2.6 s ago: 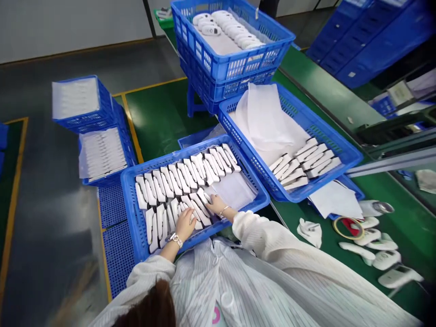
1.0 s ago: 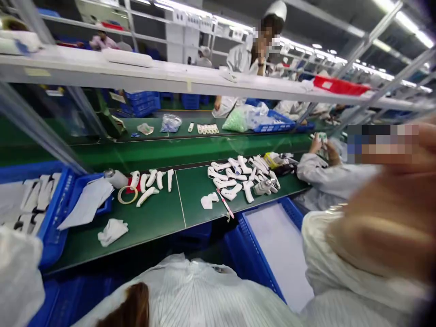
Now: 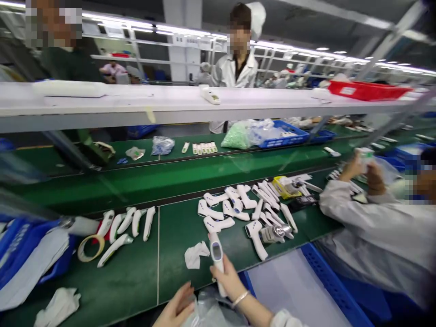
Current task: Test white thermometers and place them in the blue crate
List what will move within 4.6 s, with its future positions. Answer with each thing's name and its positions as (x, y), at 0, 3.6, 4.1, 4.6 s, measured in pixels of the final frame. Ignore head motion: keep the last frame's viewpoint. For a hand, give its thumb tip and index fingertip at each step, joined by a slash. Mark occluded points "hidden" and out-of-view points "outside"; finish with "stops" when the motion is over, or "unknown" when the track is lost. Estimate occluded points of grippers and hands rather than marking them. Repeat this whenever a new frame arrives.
white thermometer gun with blue buttons: (217, 259) hidden hidden (154, 263)

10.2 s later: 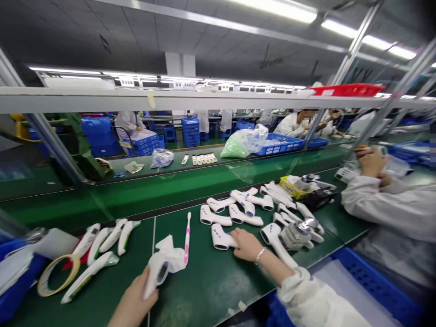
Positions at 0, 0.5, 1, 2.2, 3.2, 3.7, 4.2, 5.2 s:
white thermometer gun with blue buttons: hidden hidden (125, 231) (190, 245) (178, 235) (175, 234) (175, 235) (184, 246)
white thermometer gun with blue buttons: (223, 238) (225, 226) (230, 209) (209, 252) (208, 238) (207, 235) (208, 236) (222, 241)

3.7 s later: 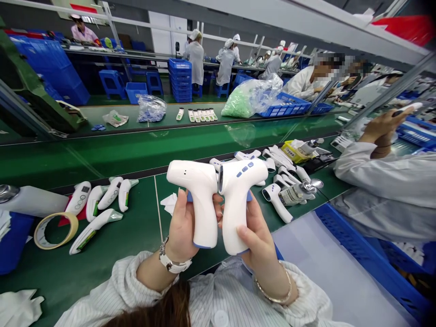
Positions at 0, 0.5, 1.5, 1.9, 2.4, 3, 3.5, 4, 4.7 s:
white thermometer gun with blue buttons: (200, 194) (201, 196) (212, 208) (213, 213) (207, 204) (199, 197) (187, 178) (189, 178) (194, 192)
white thermometer gun with blue buttons: (238, 196) (242, 196) (256, 201) (246, 202) (266, 194) (263, 192) (224, 204) (213, 204) (241, 192)
left hand: (183, 186)/(221, 198) (185, 191)/(224, 202) (203, 194)/(222, 206) (199, 194)/(225, 207) (202, 192)/(199, 180) (193, 186)/(179, 166) (205, 204)/(196, 180) (189, 181)/(199, 185) (183, 175)/(192, 167)
right hand: (240, 224)/(243, 187) (242, 227)/(250, 190) (249, 217)/(243, 200) (238, 219)/(241, 190) (251, 208)/(259, 189) (256, 209)/(268, 184) (229, 227)/(243, 195) (222, 225)/(232, 194) (246, 202)/(241, 192)

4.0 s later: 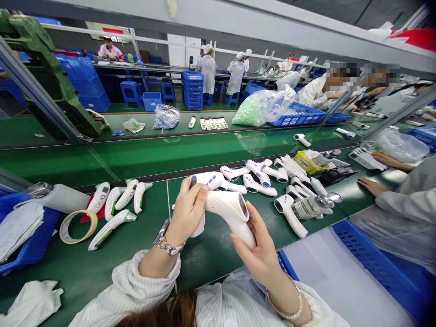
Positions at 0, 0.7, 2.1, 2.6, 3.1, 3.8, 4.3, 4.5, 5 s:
white thermometer gun with blue buttons: (204, 184) (208, 199) (237, 224) (253, 236) (270, 248) (264, 255) (258, 255) (256, 256) (252, 252)
white thermometer gun with blue buttons: (232, 212) (257, 202) (346, 270) (350, 242) (346, 258) stops
blue crate with white foam liner: (344, 277) (344, 277) (344, 277) (344, 277) outside outside outside outside outside
left hand: (204, 188)/(213, 192) (198, 182)/(206, 174) (241, 220)/(237, 222) unknown
right hand: (235, 234)/(246, 203) (261, 212)/(255, 202) (345, 273)/(335, 264) (341, 238)/(337, 238) (299, 294)/(294, 267) outside/(314, 298) outside outside/(316, 325) outside

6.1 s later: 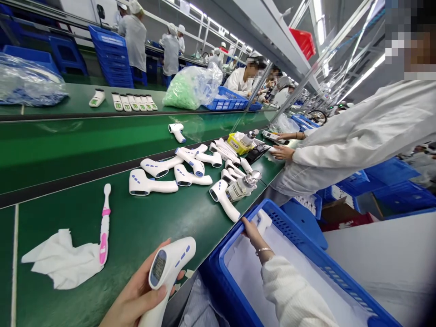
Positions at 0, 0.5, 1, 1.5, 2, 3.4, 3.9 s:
white thermometer gun with blue buttons: (168, 271) (198, 263) (222, 257) (242, 252) (247, 217) (244, 222) (240, 221)
blue crate with white foam liner: (293, 277) (300, 282) (308, 288) (320, 297) stops

